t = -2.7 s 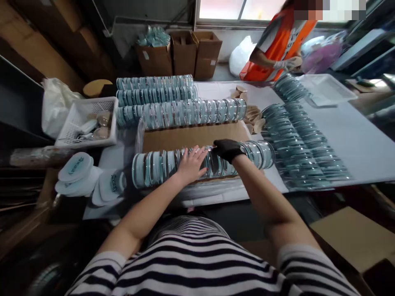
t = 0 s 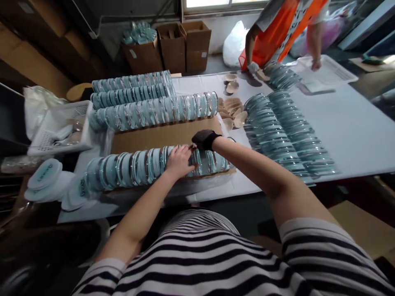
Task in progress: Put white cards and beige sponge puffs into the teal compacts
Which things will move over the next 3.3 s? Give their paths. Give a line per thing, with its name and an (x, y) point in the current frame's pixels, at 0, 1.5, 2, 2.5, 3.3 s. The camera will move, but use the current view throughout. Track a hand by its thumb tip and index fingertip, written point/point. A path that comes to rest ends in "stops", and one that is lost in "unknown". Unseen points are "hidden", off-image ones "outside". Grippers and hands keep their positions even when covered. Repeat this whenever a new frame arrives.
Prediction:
left hand: (196, 164)/(195, 149) (212, 161)/(211, 146) (220, 161)/(222, 144) stops
right hand: (198, 148)/(197, 146) (222, 169)/(223, 169) (220, 141)/(220, 139) (226, 145)/(226, 146) (224, 138)/(224, 140)

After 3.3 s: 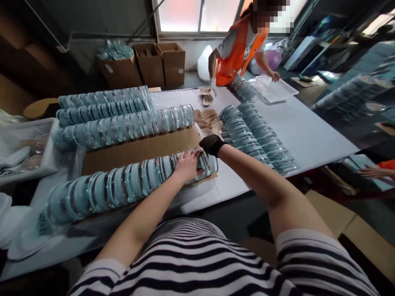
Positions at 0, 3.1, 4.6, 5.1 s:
stack of white printed cards: (34, 230) (12, 225) outside (55, 237)
left hand: (203, 168)/(200, 152) (44, 226)/(44, 217) outside (95, 211)/(104, 205)

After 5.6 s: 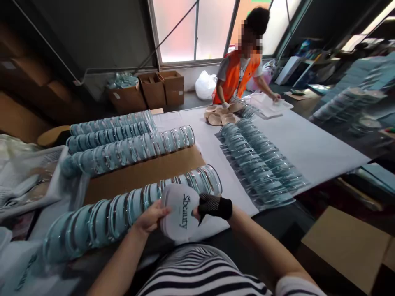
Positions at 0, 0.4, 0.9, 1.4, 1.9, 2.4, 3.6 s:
stack of white printed cards: (180, 211) (195, 192) (196, 218) (192, 193) (189, 182) (202, 153) (207, 161)
white printed card: hidden hidden hidden (199, 191) (234, 184) hidden hidden
left hand: (174, 210)/(179, 205) (189, 198)/(193, 192) (188, 212)/(194, 196) (187, 194)/(186, 184) (183, 182)/(180, 175) (199, 156)/(199, 154) (205, 163)/(199, 156)

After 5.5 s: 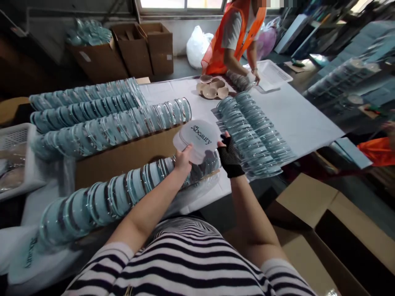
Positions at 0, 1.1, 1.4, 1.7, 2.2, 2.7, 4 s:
stack of white printed cards: (196, 141) (176, 141) (177, 141) (181, 148) (159, 147) (163, 151) (143, 150)
white printed card: hidden hidden hidden (188, 145) (204, 173) (184, 179) hidden
left hand: (192, 143)/(187, 137) (172, 144)/(169, 141) (174, 145)/(170, 141) (178, 151)/(173, 146) (157, 151)/(153, 147) (158, 153)/(154, 148) (141, 154)/(137, 150)

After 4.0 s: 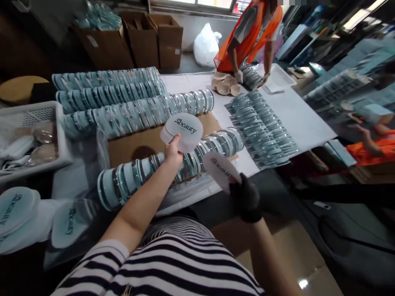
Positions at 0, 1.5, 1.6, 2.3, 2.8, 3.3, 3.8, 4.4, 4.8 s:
stack of white printed cards: (183, 132) (177, 139) (167, 135) (169, 137) (169, 138) (170, 138) (164, 150) (150, 141) (153, 143)
white printed card: hidden (212, 137) (214, 165) hidden hidden hidden hidden hidden hidden
white printed card: hidden hidden hidden hidden hidden hidden (175, 151) (173, 172) (172, 170)
left hand: (182, 135)/(177, 131) (178, 141)/(173, 138) (166, 138)/(161, 134) (166, 139)/(161, 136) (168, 140)/(161, 136) (170, 141)/(168, 140) (173, 153)/(171, 151) (146, 143)/(143, 140) (148, 143)/(145, 140)
right hand: (233, 168)/(235, 167) (214, 150)/(216, 150) (215, 172)/(218, 175) (189, 170)/(191, 172) (181, 178)/(181, 179) (177, 173)/(178, 175) (181, 160)/(188, 144) (175, 185)/(181, 180) (174, 176)/(176, 175)

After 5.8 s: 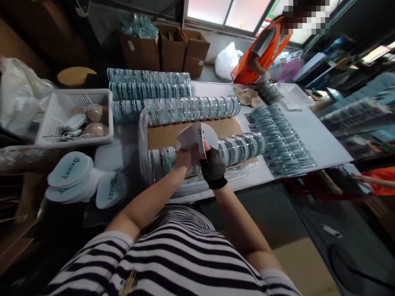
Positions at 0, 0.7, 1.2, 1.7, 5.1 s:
stack of white printed cards: (197, 140) (178, 133) hidden hidden (152, 134)
white printed card: (195, 141) (191, 166) hidden hidden hidden
left hand: (195, 144)/(192, 143) (173, 133)/(169, 130) unknown
right hand: (206, 150)/(207, 141) (193, 168)/(195, 169) (185, 169)/(183, 167) (193, 171)/(188, 172) (169, 171)/(169, 176)

